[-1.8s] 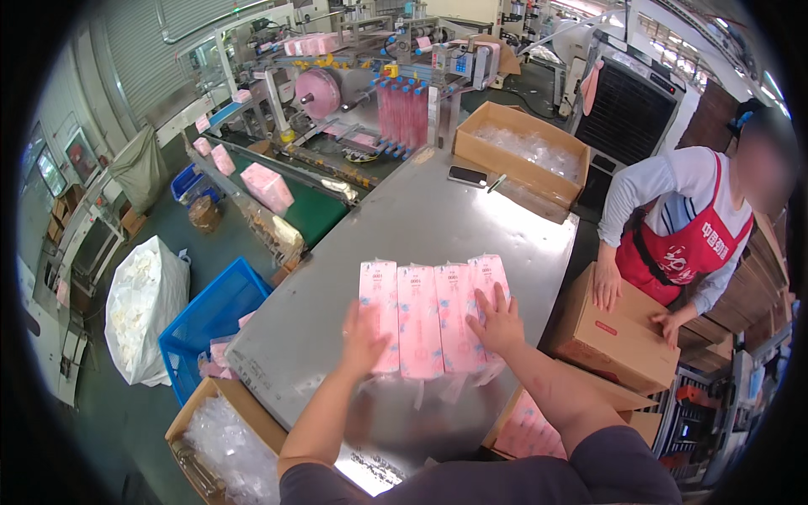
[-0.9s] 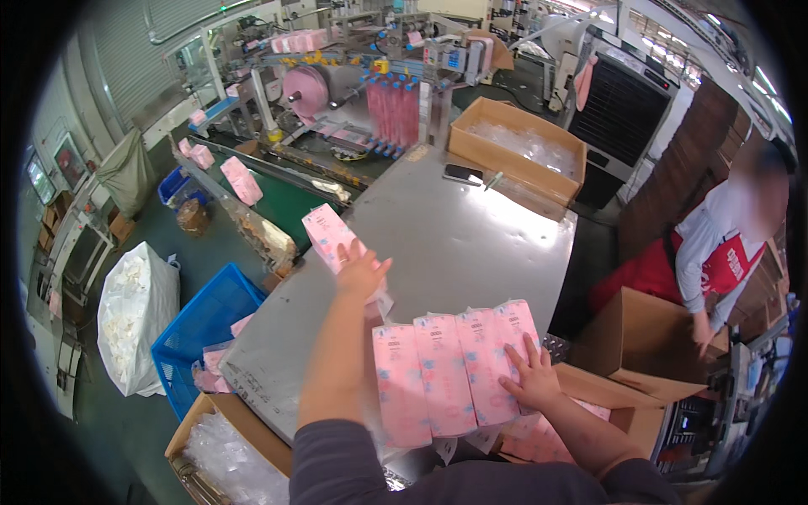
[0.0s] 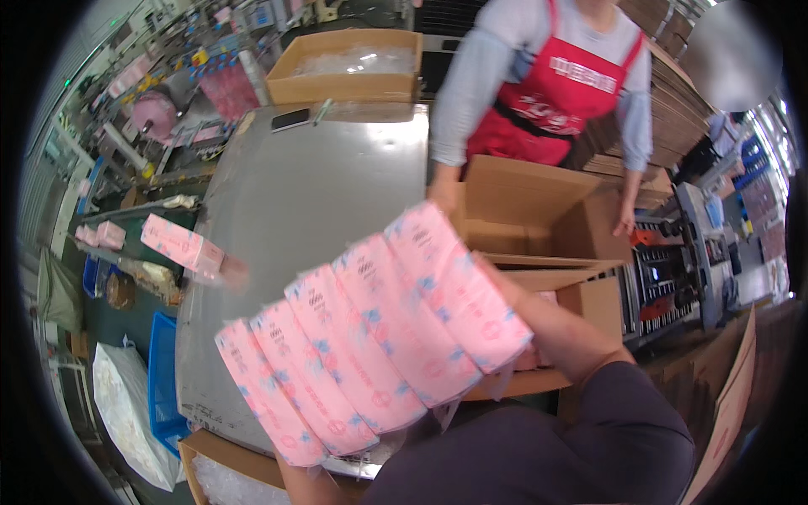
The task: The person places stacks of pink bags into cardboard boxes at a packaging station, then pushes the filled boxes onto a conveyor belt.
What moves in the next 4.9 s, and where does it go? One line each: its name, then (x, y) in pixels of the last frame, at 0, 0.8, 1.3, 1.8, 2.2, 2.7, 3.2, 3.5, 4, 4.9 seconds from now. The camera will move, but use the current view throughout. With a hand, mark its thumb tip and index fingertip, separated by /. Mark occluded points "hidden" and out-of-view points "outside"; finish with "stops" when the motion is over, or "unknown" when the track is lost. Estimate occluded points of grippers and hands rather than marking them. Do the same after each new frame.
row of pink tissue packs: (369, 337) (551, 334) (554, 327) (564, 322) (564, 322) (564, 322) hidden hidden hidden hidden
brown cardboard box: (549, 331) (549, 331) (549, 331) (562, 327) (559, 328) (557, 326) (589, 306) (636, 274) (660, 265) (712, 294)
brown cardboard box: hidden (739, 381) (739, 381) (739, 381) (739, 381) (739, 381) (739, 381) (739, 381) (739, 381) (735, 428)
left hand: (274, 371)/(290, 360) (497, 341)/(479, 313) (509, 385)/(531, 345) (468, 341)/(444, 308) (527, 402)/(527, 365) (489, 328)/(463, 308) (505, 340)/(492, 332) (585, 295)/(570, 286) (581, 331)/(573, 335) (500, 347)/(496, 348)
right hand: (469, 253)/(437, 265) (595, 318)/(600, 306) (580, 358)/(571, 335) (604, 310)/(612, 285) (573, 331)/(582, 307) (594, 319)/(608, 300) (602, 308)/(605, 289) (624, 285)/(628, 272) (652, 277)/(659, 270) (691, 437)/(703, 436)

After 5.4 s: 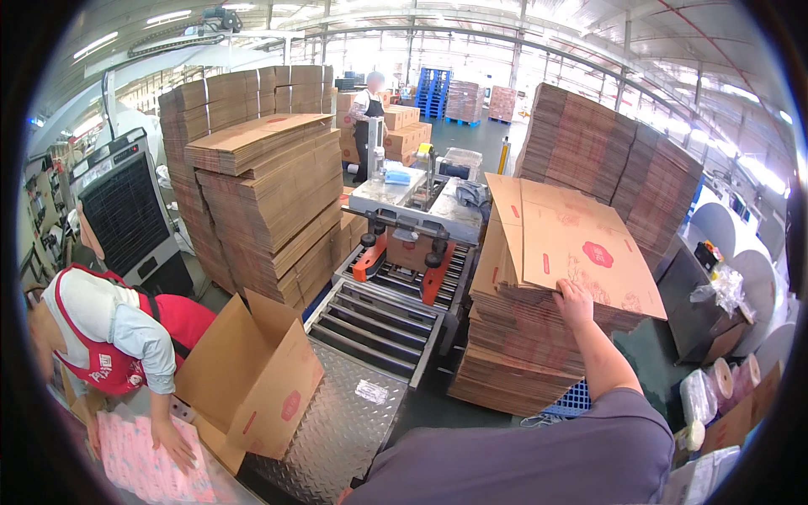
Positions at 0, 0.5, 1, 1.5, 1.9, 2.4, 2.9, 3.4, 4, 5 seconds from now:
brown cardboard box: (574, 246) (583, 206) (350, 377) (328, 421) (334, 405) (335, 390) (318, 433) (332, 403) (351, 416) (324, 427)
left hand: (353, 474)/(352, 475) (331, 468)/(324, 464) (306, 503)/(282, 503) (296, 468)/(274, 474) (303, 426)/(299, 449) (357, 433)/(319, 418) (277, 463)/(263, 479) (285, 465)/(306, 448) (302, 475)/(310, 480) outside
right hand: (554, 299)/(559, 281) (544, 206)/(568, 210) (402, 248)/(405, 245) (385, 369)/(370, 362) (390, 378)/(392, 368) (329, 340)/(309, 338) (349, 329)/(341, 320) (360, 341)/(340, 343) (384, 343)/(386, 327) (384, 374)/(372, 355)

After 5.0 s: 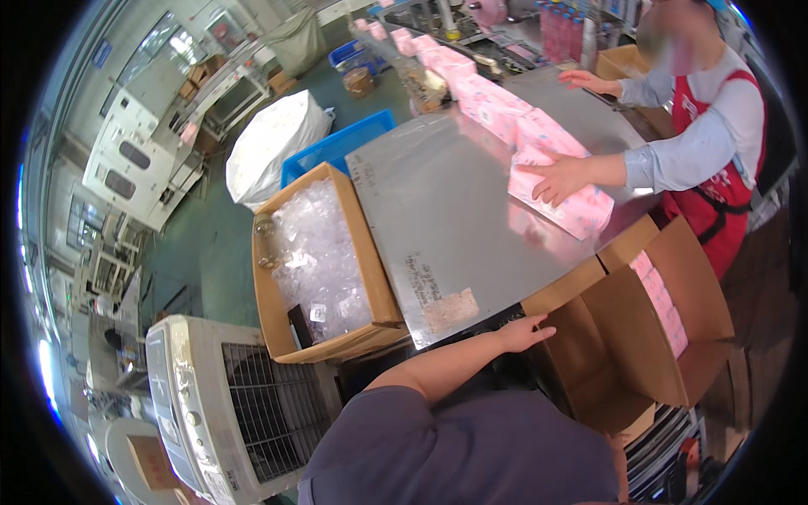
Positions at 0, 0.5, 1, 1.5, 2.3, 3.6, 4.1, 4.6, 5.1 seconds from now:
brown cardboard box: (600, 360) (593, 361) (593, 361) (593, 361) (583, 366) (620, 342) stops
small clear plastic bag: hidden (322, 320) (341, 307) (385, 276) hidden hidden hidden hidden hidden
row of pink tissue packs: hidden hidden hidden hidden hidden (573, 198) (561, 174) (553, 163) (535, 181)
left hand: (549, 330)/(540, 320) (356, 311)/(343, 303) (348, 313)/(342, 304) (377, 289)/(375, 273) (563, 363)/(579, 336) (551, 133)/(539, 115) (525, 102)/(512, 93) (512, 90)/(501, 79) (502, 208)/(503, 194)
right hand: (605, 436)/(626, 432) (610, 442)/(623, 429) (608, 441)/(617, 434) (601, 439)/(606, 435) (587, 430)/(617, 435) (566, 209)/(593, 191) (555, 187)/(574, 170) (559, 181)/(575, 165) (559, 203)/(574, 183)

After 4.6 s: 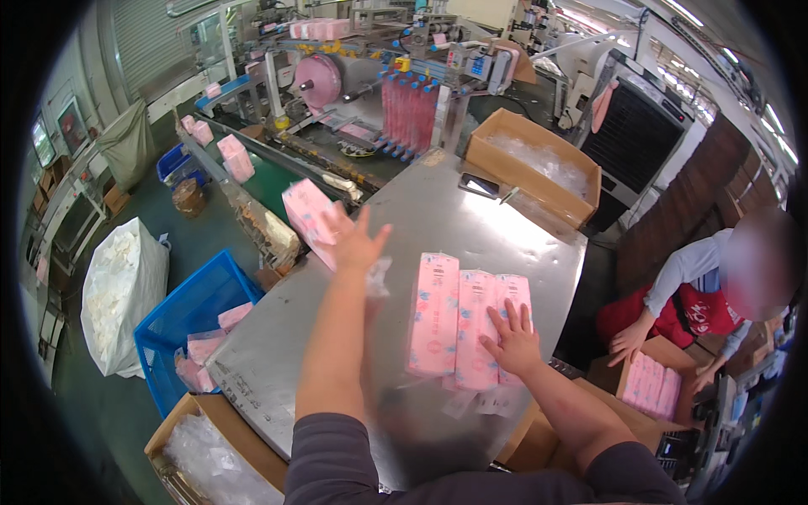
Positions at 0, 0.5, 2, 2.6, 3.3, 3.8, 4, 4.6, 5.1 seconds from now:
row of pink tissue packs: (467, 322) (461, 358) (462, 387) (631, 457) (543, 444) (557, 456) stops
row of pink tissue packs: hidden hidden hidden hidden hidden (438, 297) (427, 303) (514, 378) (495, 367)
left hand: (390, 235)/(368, 217) (436, 405)/(424, 384) (336, 366)/(356, 355) (568, 397)/(568, 401) (487, 464)/(505, 449) (473, 364)/(467, 340) (443, 299)/(424, 274) (420, 278)/(398, 261) (406, 248)/(383, 233)
right hand: (481, 341)/(491, 311) (490, 365)/(496, 334) (540, 359)/(515, 362) (693, 424)/(672, 429) (541, 482)/(543, 460) (571, 442)/(570, 433) (538, 444)/(534, 434) (499, 382)/(515, 344) (496, 363)/(514, 331)

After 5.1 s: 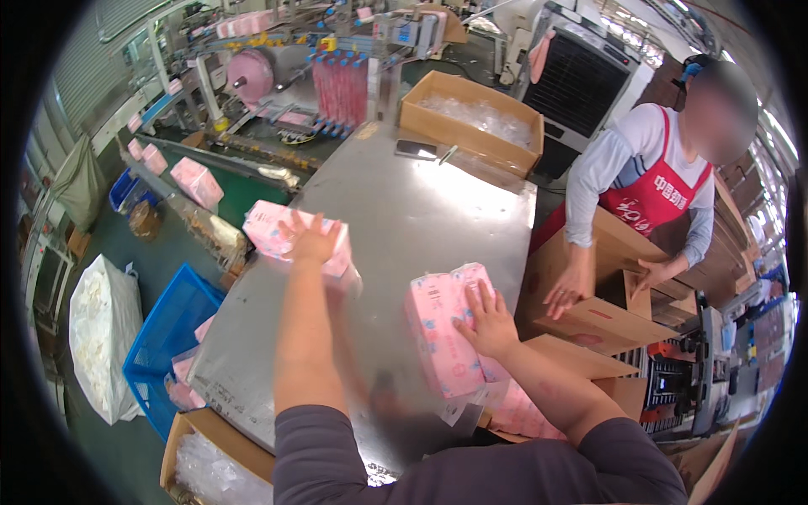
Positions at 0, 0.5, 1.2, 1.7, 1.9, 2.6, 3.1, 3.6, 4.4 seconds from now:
brown cardboard box: (562, 391) (562, 391) (562, 391) (562, 391) (562, 391) (562, 391) (562, 391) (562, 391) (578, 407)
row of pink tissue packs: (457, 328) (447, 333) (430, 334) (446, 353) (451, 354) (412, 350) (453, 372) (589, 405) (594, 410)
left hand: (352, 223)/(329, 212) (430, 355)/(414, 311) (392, 377)/(378, 358) (353, 339)/(325, 306) (337, 246)/(311, 223) (321, 383)/(313, 361) (320, 364)/(343, 352) (518, 362)/(512, 375) (521, 414)/(521, 384)
right hand: (460, 324)/(473, 290) (481, 336)/(489, 306) (462, 322)/(471, 288) (556, 346)/(553, 300) (564, 358)/(557, 309) (496, 322)/(494, 300) (529, 334)/(511, 336) (630, 393)/(616, 398) (605, 430)/(614, 408)

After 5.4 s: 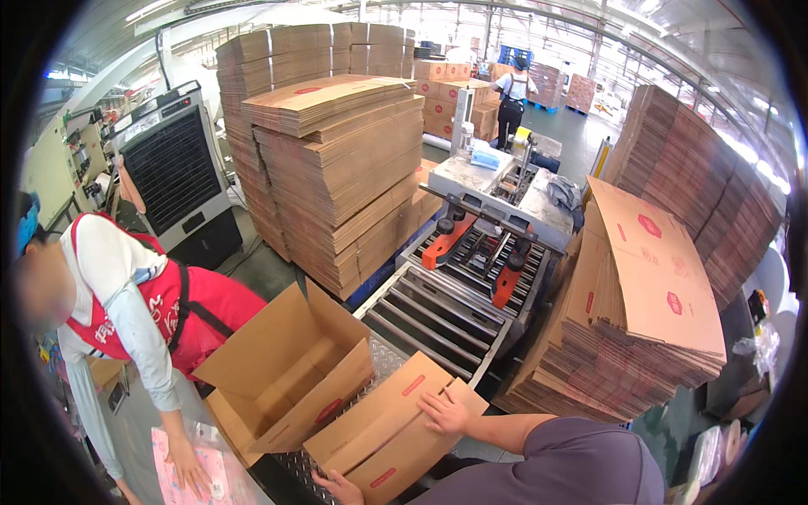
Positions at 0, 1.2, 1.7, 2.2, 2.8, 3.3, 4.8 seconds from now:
brown cardboard box: (394, 429) (471, 260) (500, 261) (500, 261) hidden hidden hidden
brown cardboard box: (656, 265) (656, 265) (656, 265) (661, 272) (394, 447) (402, 455) (367, 451)
left hand: (336, 469)/(316, 469) (429, 417)/(422, 413) (371, 462)/(370, 460) (365, 470)/(352, 461) outside outside (301, 501)/outside
right hand: (423, 419)/(416, 398) (455, 290)/(460, 277) (585, 355)/(605, 327) (634, 341)/(642, 338) (463, 328)/(467, 297) (410, 368)/(396, 356) (415, 352)/(410, 342)

